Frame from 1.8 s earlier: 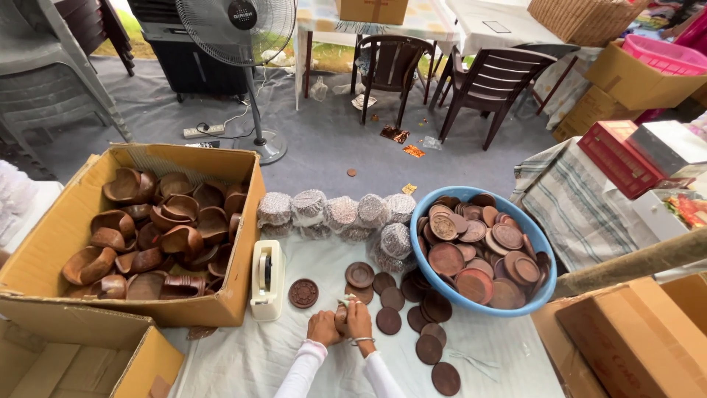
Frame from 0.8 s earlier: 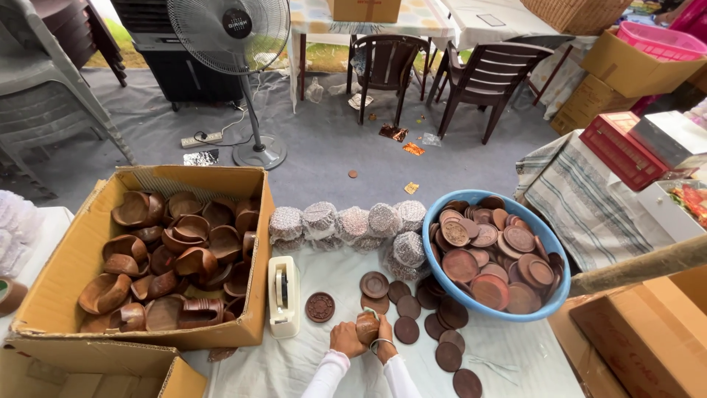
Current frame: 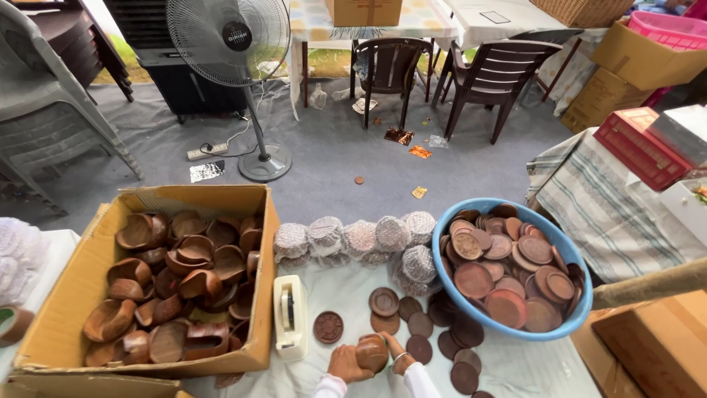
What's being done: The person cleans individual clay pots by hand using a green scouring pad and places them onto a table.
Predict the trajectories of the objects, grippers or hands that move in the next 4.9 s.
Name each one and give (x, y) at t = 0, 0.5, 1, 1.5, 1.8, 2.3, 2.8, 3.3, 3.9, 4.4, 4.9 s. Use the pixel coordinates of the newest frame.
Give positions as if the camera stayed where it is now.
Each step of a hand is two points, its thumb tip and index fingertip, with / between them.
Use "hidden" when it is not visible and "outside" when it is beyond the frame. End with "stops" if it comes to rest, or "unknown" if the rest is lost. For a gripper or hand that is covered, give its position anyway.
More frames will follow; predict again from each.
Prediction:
small round brown pot: (371, 353) (377, 353) (379, 348) (367, 386) (371, 393) (369, 390) (371, 395) (373, 386) (372, 382) (375, 379) (369, 381)
green scouring pad: (383, 339) (380, 341) (391, 341) (361, 366) (371, 366) (365, 381) (364, 377) (382, 363) (374, 360) (376, 352) (383, 356)
left hand: (373, 374)/(362, 359) (383, 373)/(363, 359) (387, 366)/(369, 357) (378, 378)/(371, 368) outside (375, 384)/(369, 379) outside/(367, 395) outside/(364, 385) (374, 377)/(368, 371) (390, 388)/(369, 365) (379, 396)/(361, 367)
right hand: (381, 328)/(371, 338) (389, 336)/(373, 340) (399, 344)/(396, 348) (353, 371)/(354, 366) (378, 352)/(375, 356) (371, 394)/(364, 370) (364, 370)/(368, 371) (380, 345)/(369, 356) (367, 364)/(371, 355) (376, 341)/(372, 349) (390, 349)/(376, 351)

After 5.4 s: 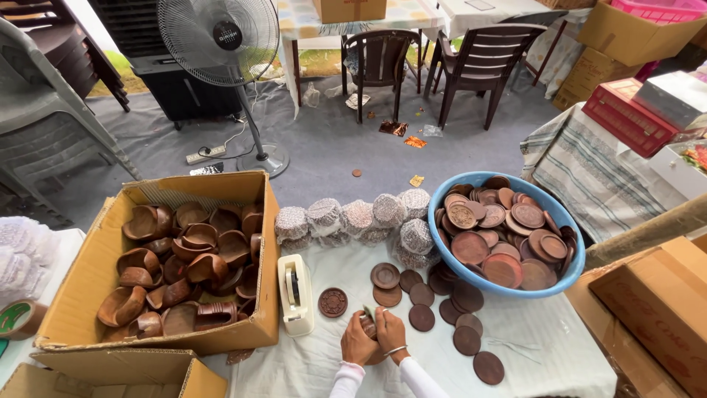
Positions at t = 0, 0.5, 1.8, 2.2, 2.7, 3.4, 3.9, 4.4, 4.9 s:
green scouring pad: (369, 315) (384, 316) (381, 325) (369, 324) (389, 319) (383, 329) (382, 333) (386, 330) (361, 323)
left hand: (381, 334)/(363, 311) (385, 337)/(364, 318) (380, 343)/(360, 317) (381, 344)/(367, 342) (382, 347)/(364, 346) (372, 363)/(362, 355) (373, 355)/(364, 348) (375, 362)/(367, 352) (385, 347)/(371, 334)
right hand: (376, 308)/(376, 316) (398, 311)/(389, 312) (381, 311)/(376, 326) (359, 322)/(363, 318) (391, 308)/(375, 316) (377, 311)/(367, 324) (390, 321)/(377, 324) (378, 312)/(374, 320) (357, 322)/(361, 316)

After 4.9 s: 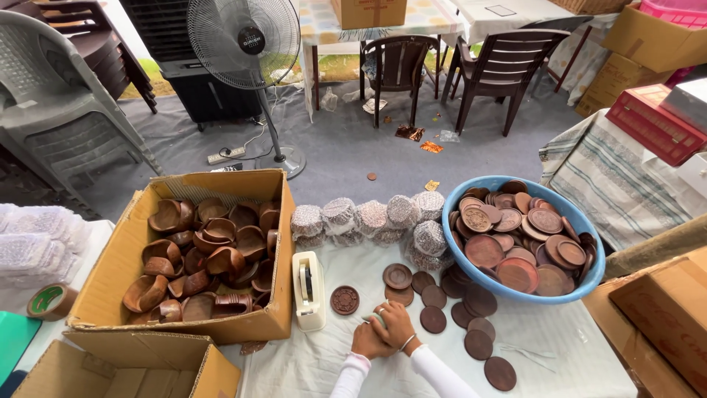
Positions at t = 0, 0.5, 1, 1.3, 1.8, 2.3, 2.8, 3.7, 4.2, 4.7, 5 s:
small round brown pot: (382, 334) (385, 328) (377, 334) (385, 336) (383, 335) (380, 335) (378, 340) (372, 336) (370, 336) (372, 327) (365, 325)
green scouring pad: (374, 320) (392, 310) (381, 306) (376, 319) (376, 321) (394, 318) (365, 322) (388, 335) (395, 338) (365, 322) (359, 301)
left hand: (398, 345)/(384, 332) (393, 344)/(377, 338) (386, 336)/(376, 329) (397, 341)/(381, 341) (392, 340)/(374, 339) (383, 334)/(367, 335) (384, 337)/(371, 337) (368, 326)/(366, 340) (361, 323)/(361, 339) (343, 321)/(364, 319) (344, 315)/(363, 312)
right hand: (371, 318)/(374, 313) (399, 303)/(386, 307) (369, 314)/(370, 310) (372, 306)/(380, 312) (376, 306)/(386, 321) (396, 308)/(382, 315) (364, 314)/(370, 314) (397, 327)/(397, 327) (391, 341)/(400, 334) (363, 343)/(359, 319) (359, 311)/(360, 291)

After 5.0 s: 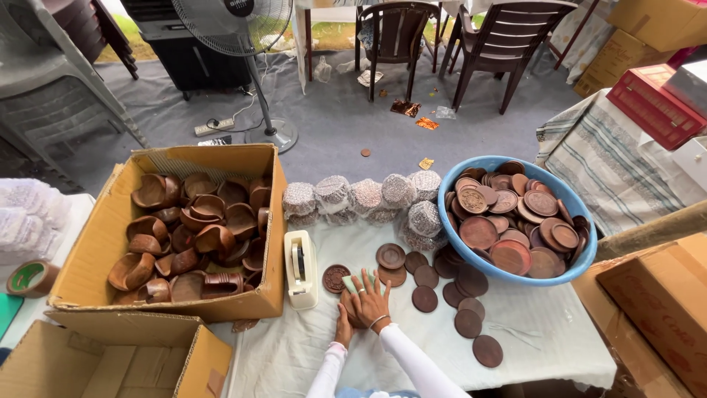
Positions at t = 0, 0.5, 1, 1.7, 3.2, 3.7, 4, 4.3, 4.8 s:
green scouring pad: (352, 284) (367, 312) (373, 285) (367, 303) (354, 309) (370, 289) (380, 301) (359, 308) (366, 289)
left hand: (337, 297)/(356, 293) (350, 296)/(371, 306) (350, 299)/(364, 302) (372, 324)/(369, 313) (364, 317)/(360, 305) (377, 336)/(371, 323) (376, 336)/(372, 322) (363, 317)/(364, 307) (381, 332)/(371, 321)
right hand: (353, 295)/(353, 274) (367, 326)/(364, 309) (370, 286)/(372, 278) (368, 311)/(364, 291) (352, 321)/(344, 305) (368, 288)/(368, 283) (379, 306)/(383, 287) (354, 324)/(349, 302) (360, 288)/(362, 283)

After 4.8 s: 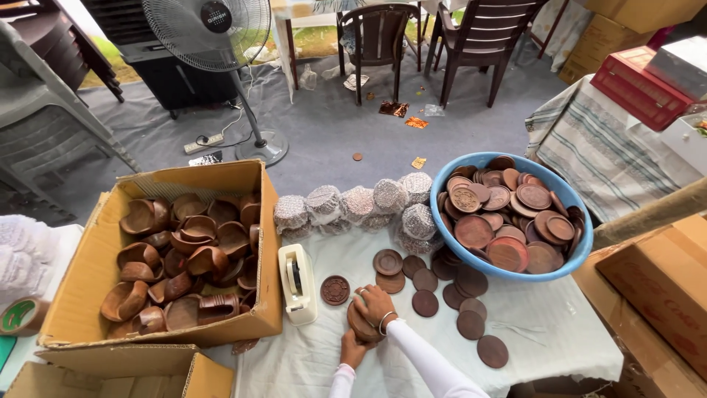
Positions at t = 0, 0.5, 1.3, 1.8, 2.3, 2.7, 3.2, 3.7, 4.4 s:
green scouring pad: (360, 300) (378, 321) (371, 324) (363, 312) (355, 308) (356, 311) stops
left hand: (378, 342)/(368, 331) (379, 344)/(366, 333) (346, 311)/(340, 306) (348, 316)/(342, 301) (350, 317)/(343, 301) (349, 315)/(342, 300) (362, 329)/(342, 302) (355, 317)/(348, 304) (354, 316)/(347, 303)
right hand: (353, 299)/(355, 293) (376, 298)/(384, 292) (364, 332)/(371, 318) (363, 328)/(352, 317) (358, 313)/(352, 306) (358, 322)/(352, 318) (365, 324)/(358, 317) (355, 306)/(356, 301) (357, 319)/(360, 317)

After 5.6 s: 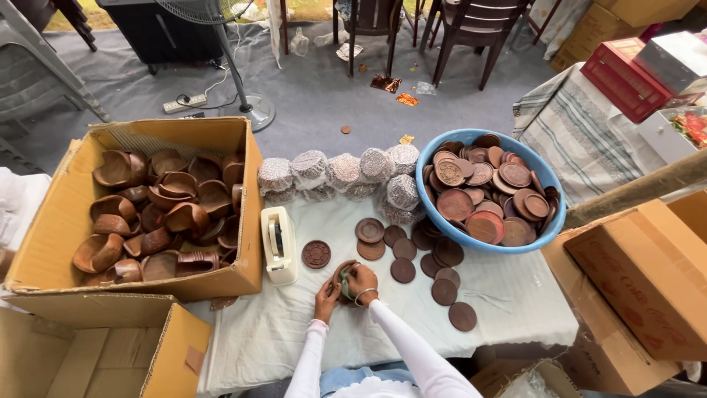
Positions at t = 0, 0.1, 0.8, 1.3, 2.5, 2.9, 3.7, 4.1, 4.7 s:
left hand: (340, 281)/(337, 273) (341, 280)/(337, 272) (343, 276)/(341, 271) (342, 279)/(338, 274) (359, 306)/(328, 265) (362, 302)/(332, 260) (346, 278)/(332, 264) (358, 290)/(333, 263) (365, 304)/(332, 259)
right hand: (345, 277)/(345, 274) (348, 270)/(350, 267) (345, 270)/(349, 265) (348, 297)/(341, 291) (350, 282)/(347, 275) (342, 288)/(348, 279) (354, 301)/(343, 299) (346, 278)/(345, 271) (334, 286)/(340, 281)

